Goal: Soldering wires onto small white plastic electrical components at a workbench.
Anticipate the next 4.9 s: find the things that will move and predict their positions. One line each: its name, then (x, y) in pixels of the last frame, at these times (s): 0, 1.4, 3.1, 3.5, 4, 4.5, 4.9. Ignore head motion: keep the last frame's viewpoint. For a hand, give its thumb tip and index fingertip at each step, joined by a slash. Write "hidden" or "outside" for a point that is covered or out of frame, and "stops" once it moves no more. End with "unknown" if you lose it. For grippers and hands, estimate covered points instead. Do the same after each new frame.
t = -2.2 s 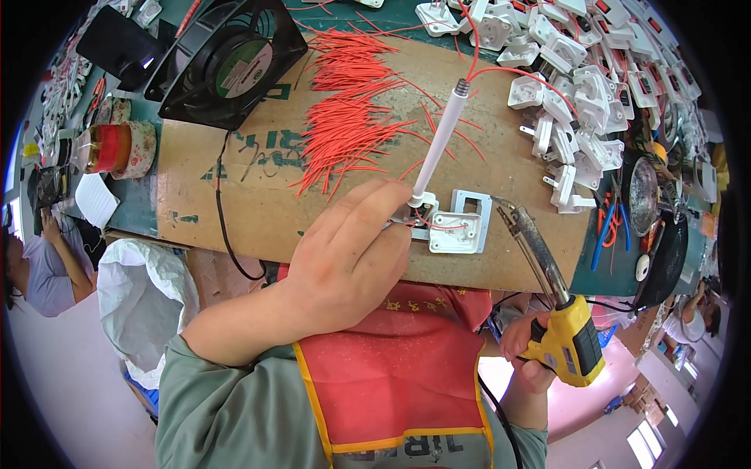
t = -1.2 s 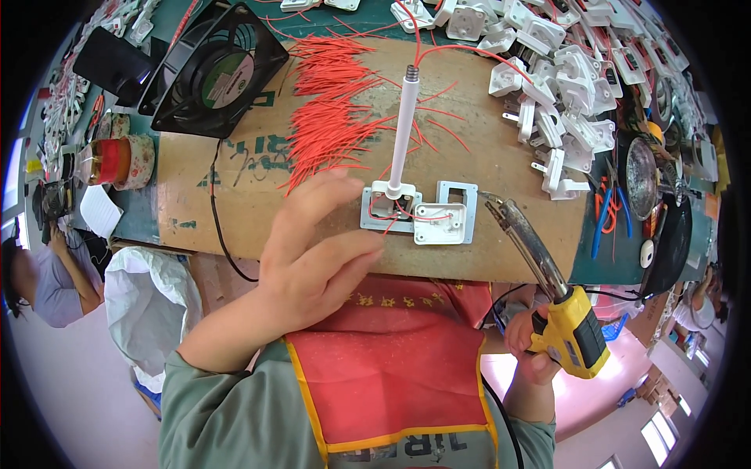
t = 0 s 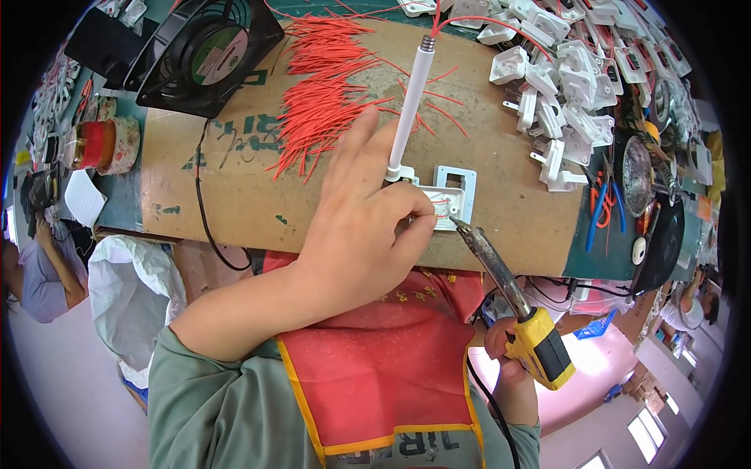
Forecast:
yellow soldering gun: (532, 332) (532, 326) (532, 327) (532, 326) (605, 317) (649, 270) (596, 244)
right hand: (507, 369)/(503, 349) (503, 364)/(499, 347) (505, 365)/(502, 336) (504, 368)/(500, 343) (571, 355)/(584, 293) (625, 287)/(629, 260) (572, 300)/(562, 224)

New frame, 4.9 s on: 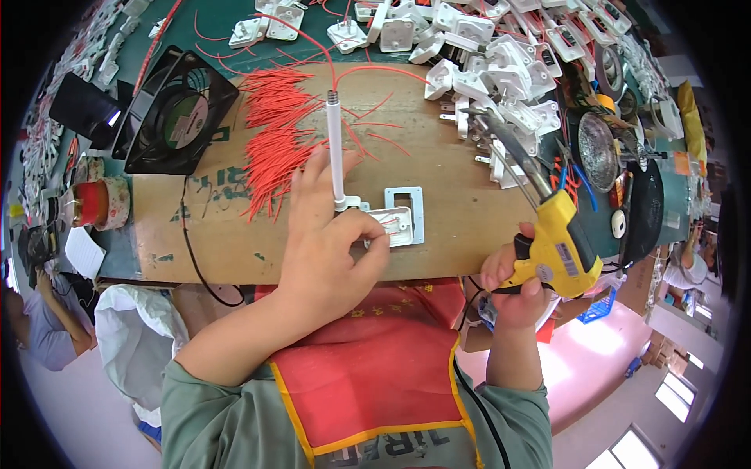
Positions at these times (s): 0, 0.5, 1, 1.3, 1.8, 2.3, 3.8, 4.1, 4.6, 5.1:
yellow soldering gun: (556, 230) (528, 217) (531, 212) (529, 210) (544, 209) (551, 229) stops
white tube housing with wired plug base: (356, 210) (353, 210) (355, 214) (359, 220) (110, 306) hidden hidden hidden hidden hidden
left hand: (374, 239)/(369, 235) (372, 240)/(366, 234) (378, 247)/(375, 210) (372, 253)/(377, 219) (144, 310)/(115, 297) (193, 289)/(171, 266) (392, 239)/(410, 184) (381, 250)/(399, 203) (374, 252)/(384, 195) (375, 249)/(376, 202)
right hand: (538, 289)/(521, 217) (514, 277)/(489, 211) (516, 272)/(491, 207) (513, 268)/(490, 204) (527, 260)/(510, 199) (525, 276)/(512, 208) (526, 270)/(511, 210) (526, 273)/(512, 211) (529, 280)/(519, 215) (529, 273)/(519, 213)

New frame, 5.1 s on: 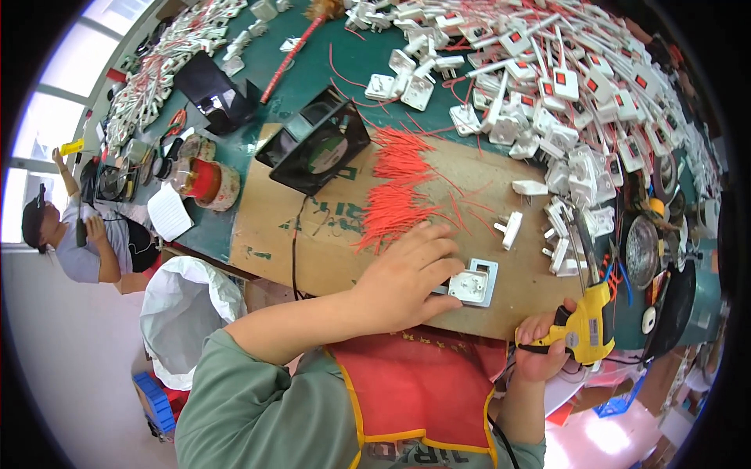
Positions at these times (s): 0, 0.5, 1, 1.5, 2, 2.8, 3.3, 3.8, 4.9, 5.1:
yellow soldering gun: (589, 314) (580, 309) (574, 308) (567, 309) (568, 309) (567, 307) (567, 305) (570, 304) (589, 309) (591, 310)
white switch housing with tube and red wires: hidden hidden hidden hidden hidden (521, 74) (531, 74) (532, 61) (435, 267) (436, 270)
left hand: (451, 304)/(463, 268) (444, 95)/(439, 78) (541, 55)/(529, 53) (571, 83)/(544, 66) (555, 87)/(545, 49) (537, 65)/(532, 59) (547, 70)/(539, 65) (542, 65)/(535, 53) (428, 271)/(428, 255) (426, 271)/(427, 254)
right hand: (562, 346)/(566, 297) (556, 342)/(559, 294) (548, 341)/(553, 294) (536, 345)/(544, 295) (535, 345)/(545, 295) (533, 340)/(543, 292) (532, 339)/(544, 291) (535, 338)/(545, 291) (560, 342)/(565, 291) (560, 341)/(565, 291)

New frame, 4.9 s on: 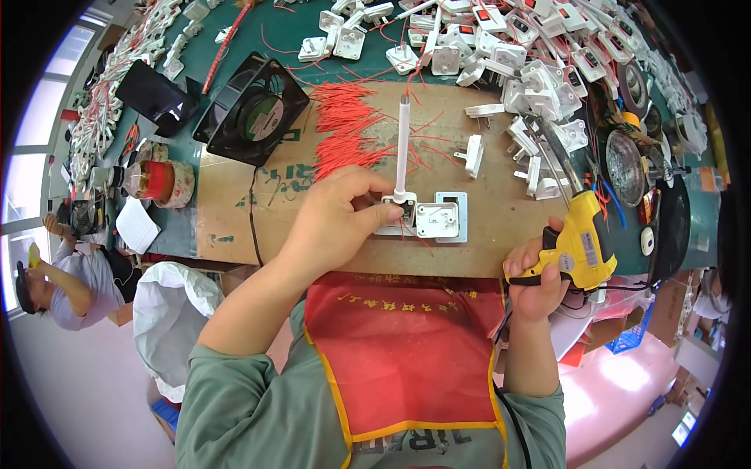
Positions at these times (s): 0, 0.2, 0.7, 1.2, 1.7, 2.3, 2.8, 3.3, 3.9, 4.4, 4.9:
yellow soldering gun: (581, 229) (583, 230) (583, 230) (583, 234) (563, 284) (562, 296) (555, 293) (559, 283) (559, 280) (560, 281) (563, 288)
left hand: (392, 215)/(390, 198) (391, 215)/(388, 197) (402, 271)/(414, 255) (405, 272)/(413, 259) (419, 239)/(427, 228) (427, 229)/(431, 220) stops
right hand: (555, 268)/(550, 215) (556, 267)/(550, 216) (556, 266)/(550, 215) (555, 272)/(551, 218) (537, 335)/(534, 259) (547, 349)/(531, 295) (543, 343)/(529, 302) (554, 331)/(530, 303) (555, 327)/(531, 300) (553, 326)/(532, 308) (552, 337)/(532, 292)

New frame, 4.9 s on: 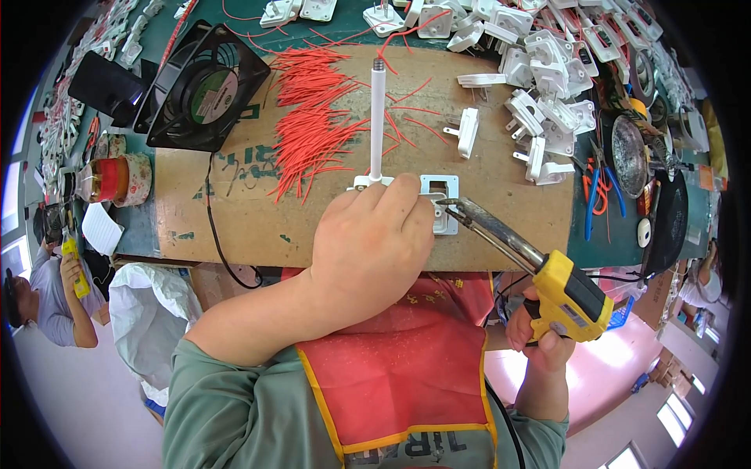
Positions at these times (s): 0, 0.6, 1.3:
yellow soldering gun: (562, 287) (579, 294) (578, 295)
right hand: (549, 343)/(527, 288) (567, 350)/(542, 288) (563, 350)/(541, 288)

